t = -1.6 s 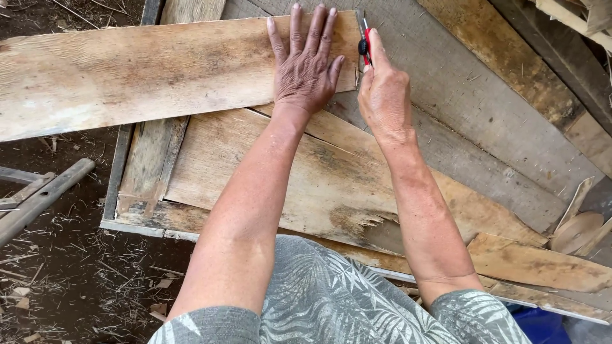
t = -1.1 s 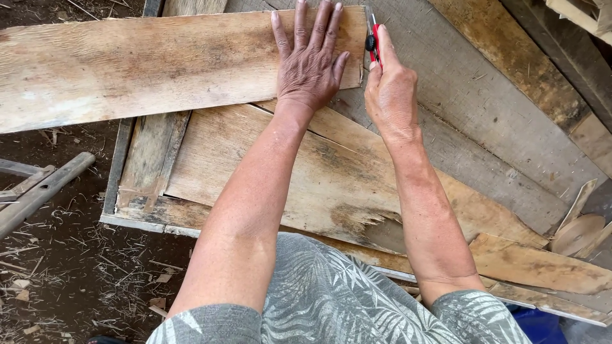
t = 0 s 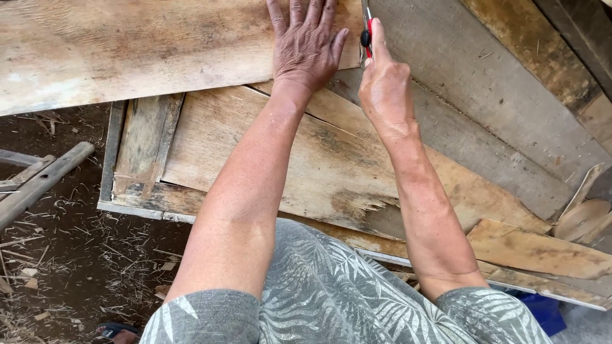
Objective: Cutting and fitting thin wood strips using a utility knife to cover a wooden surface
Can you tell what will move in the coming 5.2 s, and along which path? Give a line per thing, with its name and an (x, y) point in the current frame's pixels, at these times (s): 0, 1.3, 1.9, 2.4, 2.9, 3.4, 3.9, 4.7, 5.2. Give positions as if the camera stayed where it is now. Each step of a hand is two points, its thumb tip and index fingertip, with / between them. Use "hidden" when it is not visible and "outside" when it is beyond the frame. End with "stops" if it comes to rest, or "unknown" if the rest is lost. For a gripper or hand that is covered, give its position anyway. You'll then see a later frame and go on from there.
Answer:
wide thin wood veneer strip: (172, 44) (209, 43) (237, 223) (149, 281) (35, 304) (25, 285) outside outside outside
red utility knife: (368, 40) (425, 96) (430, 103) (430, 103) (430, 103) (430, 103) (430, 103) (413, 71) outside
left hand: (348, 28)/outside (341, 18)/outside (327, 178)/(320, 165) (244, 238)/(241, 223) (136, 263)/(135, 240) (118, 176)/(119, 165) (30, 46)/(34, 34) outside outside
right hand: (370, 62)/(378, 18) (417, 109)/(429, 97) (362, 168)/(360, 156) (268, 207)/(270, 189) (161, 196)/(164, 195) (129, 134)/(131, 143) (203, 49)/(196, 35) (404, 81)/(412, 70) (339, 13)/outside

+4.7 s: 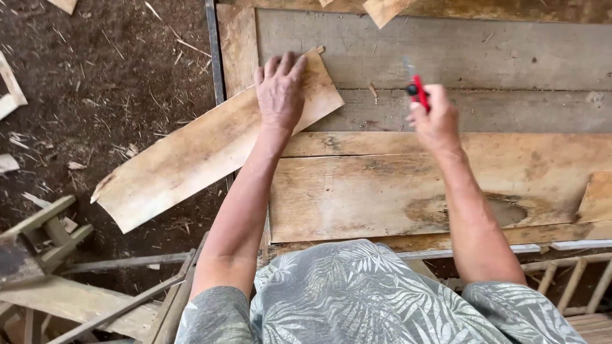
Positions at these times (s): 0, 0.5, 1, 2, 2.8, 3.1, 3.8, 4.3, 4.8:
wide thin wood veneer strip: (220, 141) (209, 146) (207, 146) (215, 155) (208, 194) (211, 192) (204, 200) (196, 206) (198, 206)
red utility knife: (418, 91) (332, 72) (331, 69) (403, 71) stops
left hand: (293, 75)/(301, 54) (317, 84)/(305, 54) (317, 83)/(305, 53) (306, 83)/(293, 60) (242, 125)/(239, 115) (238, 130)/(232, 120) (243, 141)/(237, 133) (245, 138)/(242, 131) (242, 142)/(241, 144)
right hand: (415, 101)/(418, 90) (341, 85)/(336, 57) (339, 84)/(335, 55) (405, 86)/(408, 64) (374, 91)/(373, 89) (383, 85)/(381, 82) (367, 74)/(367, 73) (318, 49)/(314, 37) (234, 98)/(225, 92)

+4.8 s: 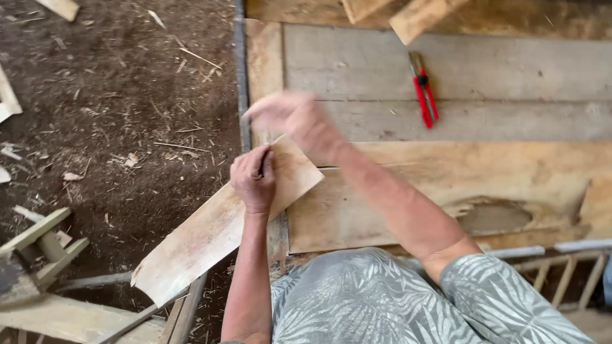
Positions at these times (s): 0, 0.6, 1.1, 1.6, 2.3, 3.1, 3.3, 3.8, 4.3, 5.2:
wide thin wood veneer strip: (226, 220) (227, 218) (262, 223) (286, 186) (283, 175) (316, 168) (314, 149) (317, 168) (316, 154) (317, 145)
left hand: (268, 155)/(268, 156) (273, 150)/(270, 140) (244, 149)/(239, 141) (263, 129)/(258, 112) (278, 186)/(302, 195) (296, 184)/(301, 188) (288, 163)/(291, 165) (296, 197)/(296, 191) (289, 141)/(280, 118) (299, 132)/(286, 104)
right hand: (269, 113)/(261, 107) (392, 112)/(388, 106) (336, 197)/(333, 190) (302, 201)/(301, 198) (297, 205)/(310, 161) (331, 180)/(323, 153) (352, 167)/(345, 149) (344, 188)/(346, 172) (340, 177)/(340, 166) (342, 163)/(346, 155)

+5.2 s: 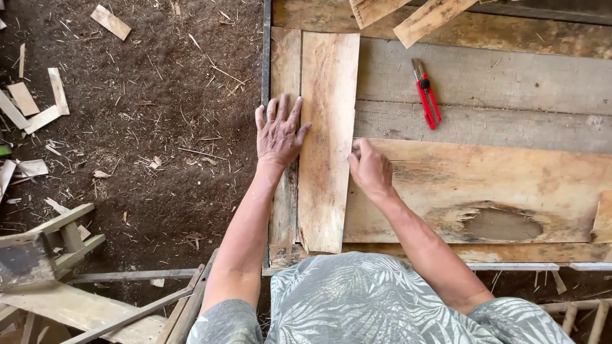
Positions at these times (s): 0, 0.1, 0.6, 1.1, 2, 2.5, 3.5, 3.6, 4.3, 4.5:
wide thin wood veneer strip: (326, 140) (327, 140) (352, 127) (367, 132) (370, 134) (393, 99) (416, 81) (415, 77) (416, 69) (415, 69)
red utility knife: (426, 93) (426, 93) (426, 93) (426, 93) (504, 118) (524, 118) (525, 107) (523, 102) (519, 98) (518, 96)
left hand: (310, 126)/(300, 100) (309, 125)/(300, 101) (305, 119)/(296, 99) (296, 125)/(292, 124) (298, 124)/(246, 111) (300, 75)/(289, 66) (313, 73)/(300, 53) (314, 68)/(303, 49) (316, 62)/(300, 43) (321, 68)/(315, 30)
right hand: (348, 158)/(352, 151) (350, 145)/(354, 128) (372, 122)/(369, 107) (373, 149)/(375, 146) (474, 132)/(482, 114) (499, 119)/(509, 115) (510, 96)/(521, 90) (509, 91)/(520, 85) (503, 89)/(516, 79) (502, 87)/(516, 76)

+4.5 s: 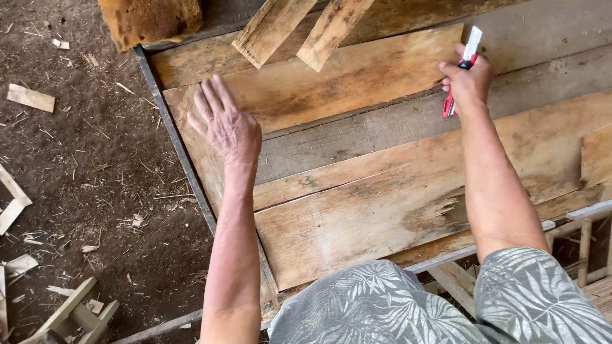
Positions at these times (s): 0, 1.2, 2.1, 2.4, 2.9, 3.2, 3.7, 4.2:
wide thin wood veneer strip: (339, 79) (337, 87) (361, 107) (356, 111) (348, 113) (351, 108) (349, 116) (349, 103)
red utility knife: (462, 73) (477, 70) (451, 145) (425, 127) (412, 120) (427, 100) (432, 65) (473, 85)
left hand: (236, 114)/(211, 78) (279, 105)/(219, 84) (286, 157)/(288, 163) (285, 167)/(299, 156) (280, 169)/(294, 159) (278, 161)/(284, 155) (270, 140)/(247, 112) (315, 156)/(285, 113)
right hand: (442, 65)/(455, 48) (462, 52)/(469, 52) (433, 130)/(439, 113) (409, 117)/(402, 109) (406, 123)/(399, 114) (416, 98)/(414, 98) (416, 83)/(419, 76) (455, 85)/(470, 84)

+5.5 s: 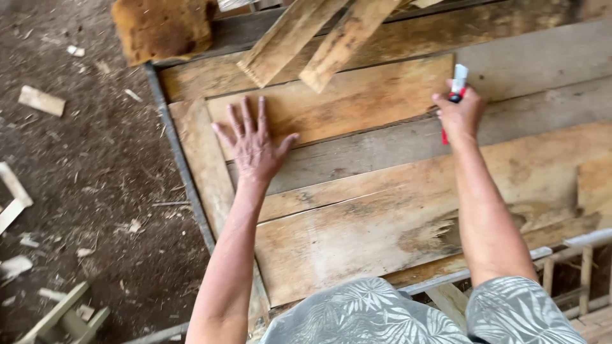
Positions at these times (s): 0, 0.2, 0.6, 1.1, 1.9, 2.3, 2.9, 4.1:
wide thin wood veneer strip: (333, 103) (330, 102) (326, 103) (334, 103) (334, 105) (339, 147) (326, 153) (329, 160)
red utility knife: (454, 100) (451, 99) (445, 94) (444, 96) (456, 100) (474, 183) (460, 190) (329, 122)
left hand: (299, 136)/(262, 96) (296, 130)/(259, 95) (295, 126)/(257, 95) (295, 124)/(260, 94) (307, 140)/(271, 103) (313, 149)/(281, 128) (329, 141)/(283, 126) (314, 130)/(276, 121)
right hand: (435, 93)/(450, 81) (431, 93)/(446, 79) (429, 97)/(445, 84) (429, 98)/(442, 82) (436, 95)/(451, 94) (452, 171)/(463, 167) (447, 189)/(447, 178) (340, 126)/(319, 110)

